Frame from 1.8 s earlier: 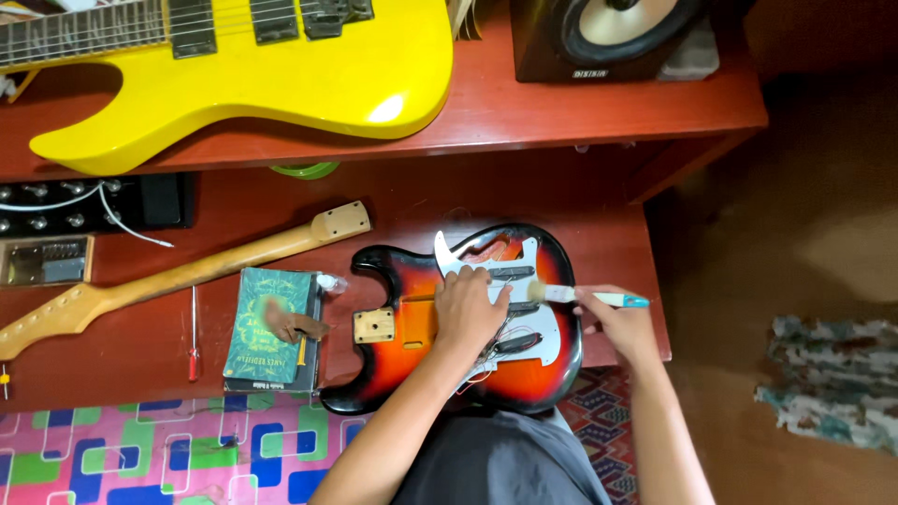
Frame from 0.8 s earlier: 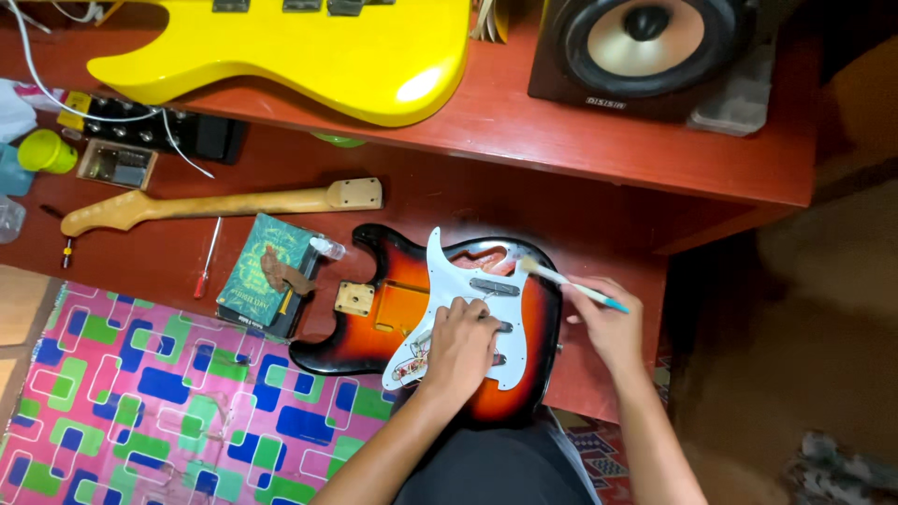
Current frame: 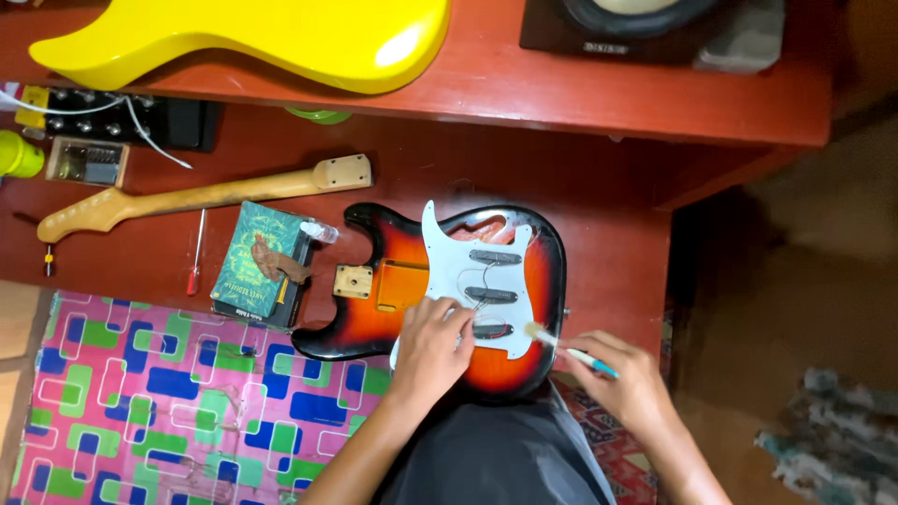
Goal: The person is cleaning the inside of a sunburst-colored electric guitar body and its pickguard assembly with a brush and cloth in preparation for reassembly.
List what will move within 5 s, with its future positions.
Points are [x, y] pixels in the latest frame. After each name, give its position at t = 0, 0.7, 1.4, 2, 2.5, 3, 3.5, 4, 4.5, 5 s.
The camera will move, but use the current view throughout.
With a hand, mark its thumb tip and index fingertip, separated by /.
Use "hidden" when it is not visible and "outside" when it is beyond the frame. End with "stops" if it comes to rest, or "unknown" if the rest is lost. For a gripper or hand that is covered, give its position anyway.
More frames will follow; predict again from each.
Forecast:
white and teal paintbrush: [570, 351] [563, 373] [476, 394] [423, 398] [374, 396] [333, 262] [335, 254] [328, 271] stops
brown cloth: [278, 261] [278, 261] [278, 261] [278, 261] [278, 261] [293, 265] [311, 271] [333, 278] [394, 303] [565, 267]
small clear spray bottle: [319, 231] [319, 231] [319, 231] [319, 231] [319, 231] [315, 224] [225, 261] [250, 269] [374, 299] [408, 274]
left hand: [472, 325]/[474, 311] [479, 325]/[479, 321] [395, 365]/[415, 352] [412, 341]/[409, 337] [305, 338]/[324, 316] [307, 231]/[302, 209] [196, 271]/[173, 249] [196, 277]/[217, 240] [382, 321]/[362, 322] [387, 299]/[402, 261]
right hand: [559, 361]/[557, 350] [553, 366]/[537, 380] [456, 401]/[456, 389] [392, 422]/[396, 404] [341, 410]/[348, 400] [325, 285]/[312, 259] [286, 265]/[287, 266] [306, 276]/[324, 284] [393, 323]/[398, 315] [585, 255]/[587, 265]

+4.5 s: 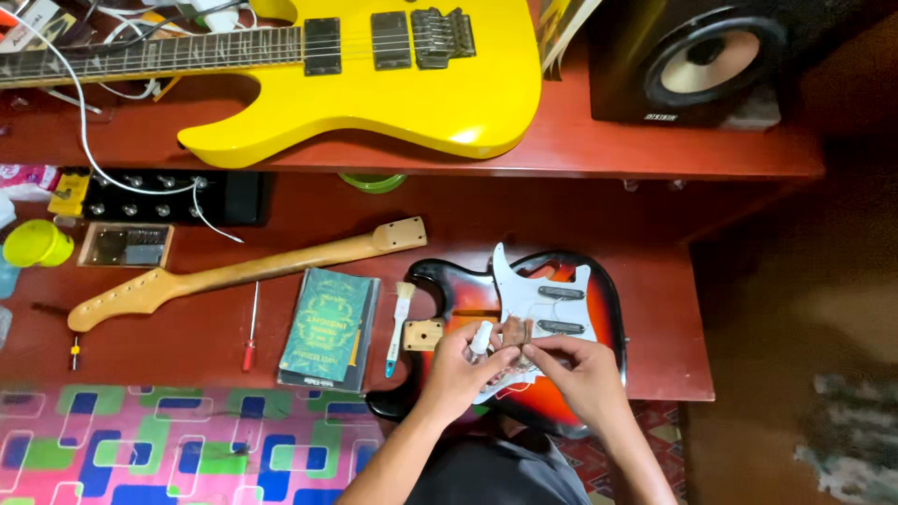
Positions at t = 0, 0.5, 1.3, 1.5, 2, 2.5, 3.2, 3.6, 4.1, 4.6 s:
brown cloth: [515, 337] [652, 290] [647, 307] [656, 310] [677, 321] [692, 338] [612, 329] [618, 338] [605, 357] [601, 363]
small clear spray bottle: [480, 339] [505, 313] [501, 254] hidden hidden hidden [462, 385] [432, 357] [378, 303] [389, 298]
left hand: [517, 352]/[496, 355] [513, 332]/[519, 297] [511, 270]/[517, 252] [546, 284]/[554, 264] [600, 297]/[600, 278] [622, 378]/[625, 364] [480, 394]/[479, 358] [447, 362]/[444, 329] [392, 304]/[386, 290] [401, 309]/[385, 267]
right hand: [527, 352]/[523, 346] [671, 276]/[674, 284] [668, 295]/[669, 300] [674, 298]/[674, 302] [691, 309]/[690, 314] [706, 325]/[706, 330] [602, 357]/[594, 343] [604, 376]/[598, 361] [590, 387]/[589, 377] [618, 394]/[619, 386]

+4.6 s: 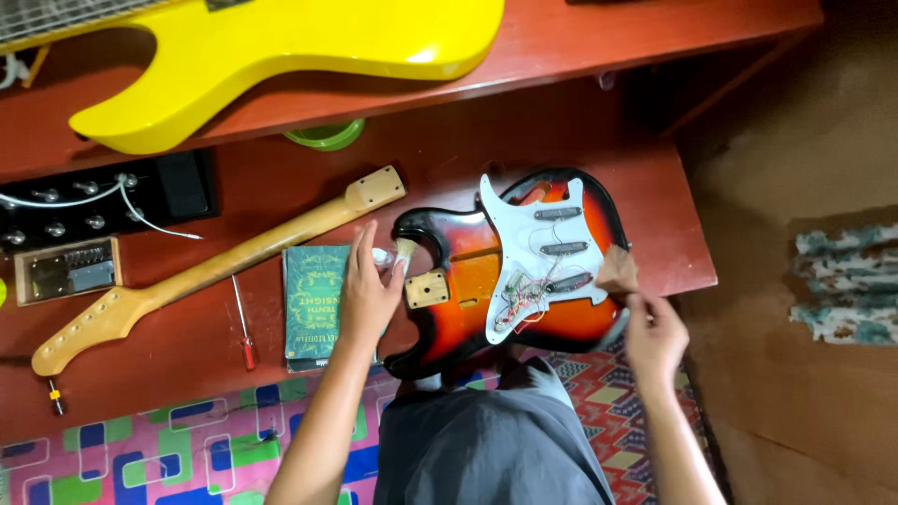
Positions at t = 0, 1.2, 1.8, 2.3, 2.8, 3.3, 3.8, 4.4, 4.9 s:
brown cloth: [616, 272] [495, 192] [512, 229] [598, 156] [581, 175] [598, 210] [635, 244] [630, 272] [627, 284]
white pickguard with pickups and wiring: [540, 255] [533, 267] [543, 264] [547, 251] [550, 247] [554, 248] [563, 246] [555, 253] [558, 256]
left hand: [403, 265]/[374, 223] [493, 313]/[497, 296] [496, 317]/[501, 301] [496, 316]/[500, 300] [499, 312]/[502, 298] [505, 314]/[506, 298] [512, 311]/[513, 293] [505, 315]/[503, 299] [516, 324]/[508, 287]
right hand: [637, 298]/[637, 290] [504, 225]/[490, 210] [525, 262]/[512, 250] [617, 151]/[622, 130] [600, 186]/[584, 151] [608, 228]/[590, 201] [636, 280]/[619, 257] [613, 291]/[616, 274] [631, 293]/[650, 267]

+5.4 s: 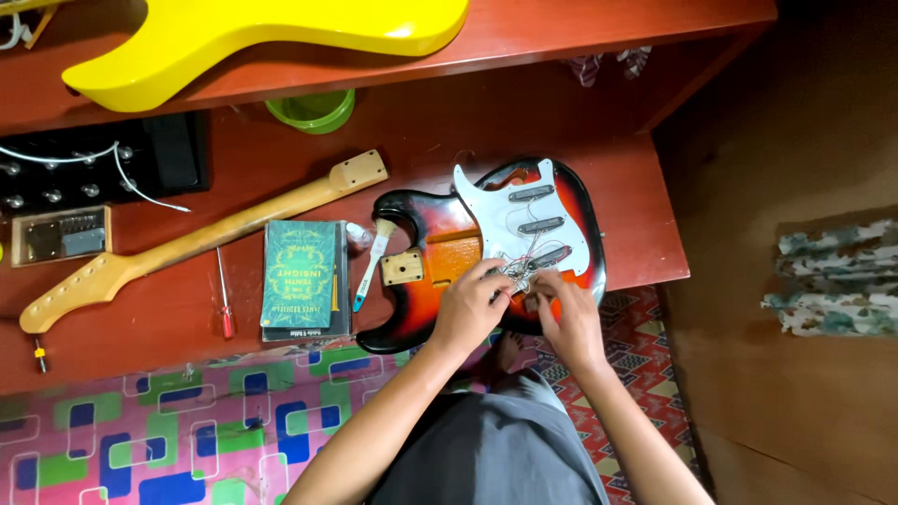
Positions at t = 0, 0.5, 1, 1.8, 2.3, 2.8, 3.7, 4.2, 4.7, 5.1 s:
brown cloth: [540, 290] [527, 308] [526, 262] [476, 234] [481, 212] [449, 209] [452, 215] [440, 228] [523, 185] [553, 224]
white pickguard with pickups and wiring: [521, 231] [533, 232] [525, 238] [514, 234] [512, 236] [489, 251] [494, 251] [480, 262] stops
left hand: [511, 291]/[511, 286] [516, 277]/[512, 273] [462, 296]/[454, 268] [472, 267]/[460, 246] [476, 268]/[482, 256] [448, 275]/[458, 264] [463, 277]/[465, 260] [446, 280]/[451, 263] stops
right hand: [534, 298]/[535, 279] [513, 319]/[512, 305] [525, 261]/[552, 219] [489, 248]/[475, 222] [497, 225]/[477, 202] [458, 225]/[447, 216] [451, 234]/[444, 227] [438, 234]/[434, 229] [531, 195]/[520, 177] [555, 235]/[548, 210]

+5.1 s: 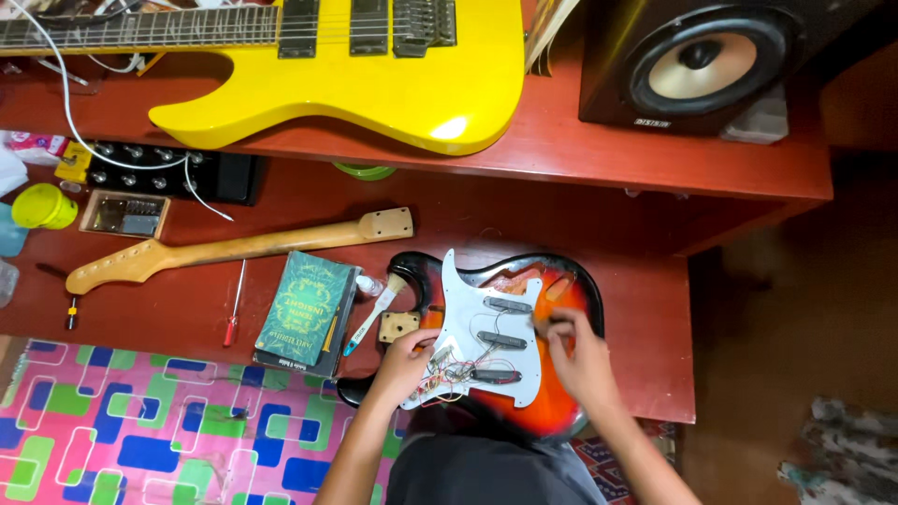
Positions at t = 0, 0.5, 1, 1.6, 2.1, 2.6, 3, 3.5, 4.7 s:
brown cloth: [551, 328] [538, 327] [539, 385] [541, 402] [536, 429] [535, 366] [539, 337] [541, 340] [511, 391]
left hand: [432, 348]/[441, 333] [434, 348]/[443, 338] [430, 338]/[434, 336] [497, 402]/[503, 385] [525, 421]/[516, 409] [515, 395]/[513, 385] [421, 359]/[421, 350] [418, 369]/[425, 348] [433, 383]/[426, 381]
right hand: [551, 341]/[550, 313] [540, 340]/[535, 313] [536, 411]/[532, 375] [549, 403]/[551, 402] [545, 436]/[551, 395] [543, 356]/[556, 333] [538, 358]/[530, 340] [548, 375]/[531, 346] [491, 415]/[492, 400]

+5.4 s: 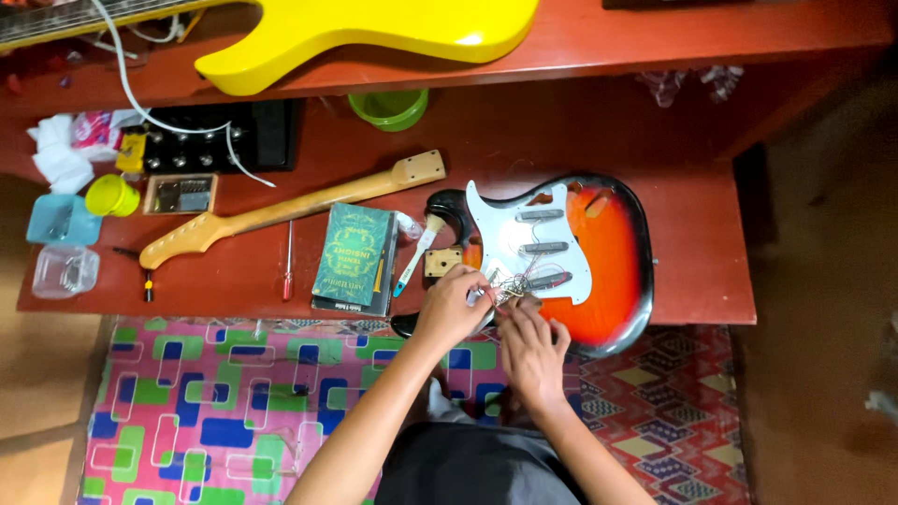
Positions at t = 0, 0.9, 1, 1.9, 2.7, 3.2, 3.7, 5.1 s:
brown cloth: [522, 304] [424, 308] [427, 291] [470, 203] [489, 232] [488, 227] [493, 207] [596, 191]
white pickguard with pickups and wiring: [525, 251] [487, 243] [487, 243] [501, 246] [509, 247] [506, 250] [502, 240] [530, 206]
left hand: [493, 294]/[488, 294] [416, 318]/[425, 289] [420, 285]/[427, 269] [473, 226]/[474, 211] [479, 240]/[478, 233] [482, 236]/[479, 223] [484, 217]/[479, 209] [525, 194]/[530, 189]
right hand: [501, 330]/[501, 321] [430, 305]/[434, 298] [435, 282]/[437, 274] [482, 210]/[474, 193] [490, 237]/[497, 235] [492, 229]/[498, 227] [491, 214]/[492, 198] [583, 204]/[588, 194]

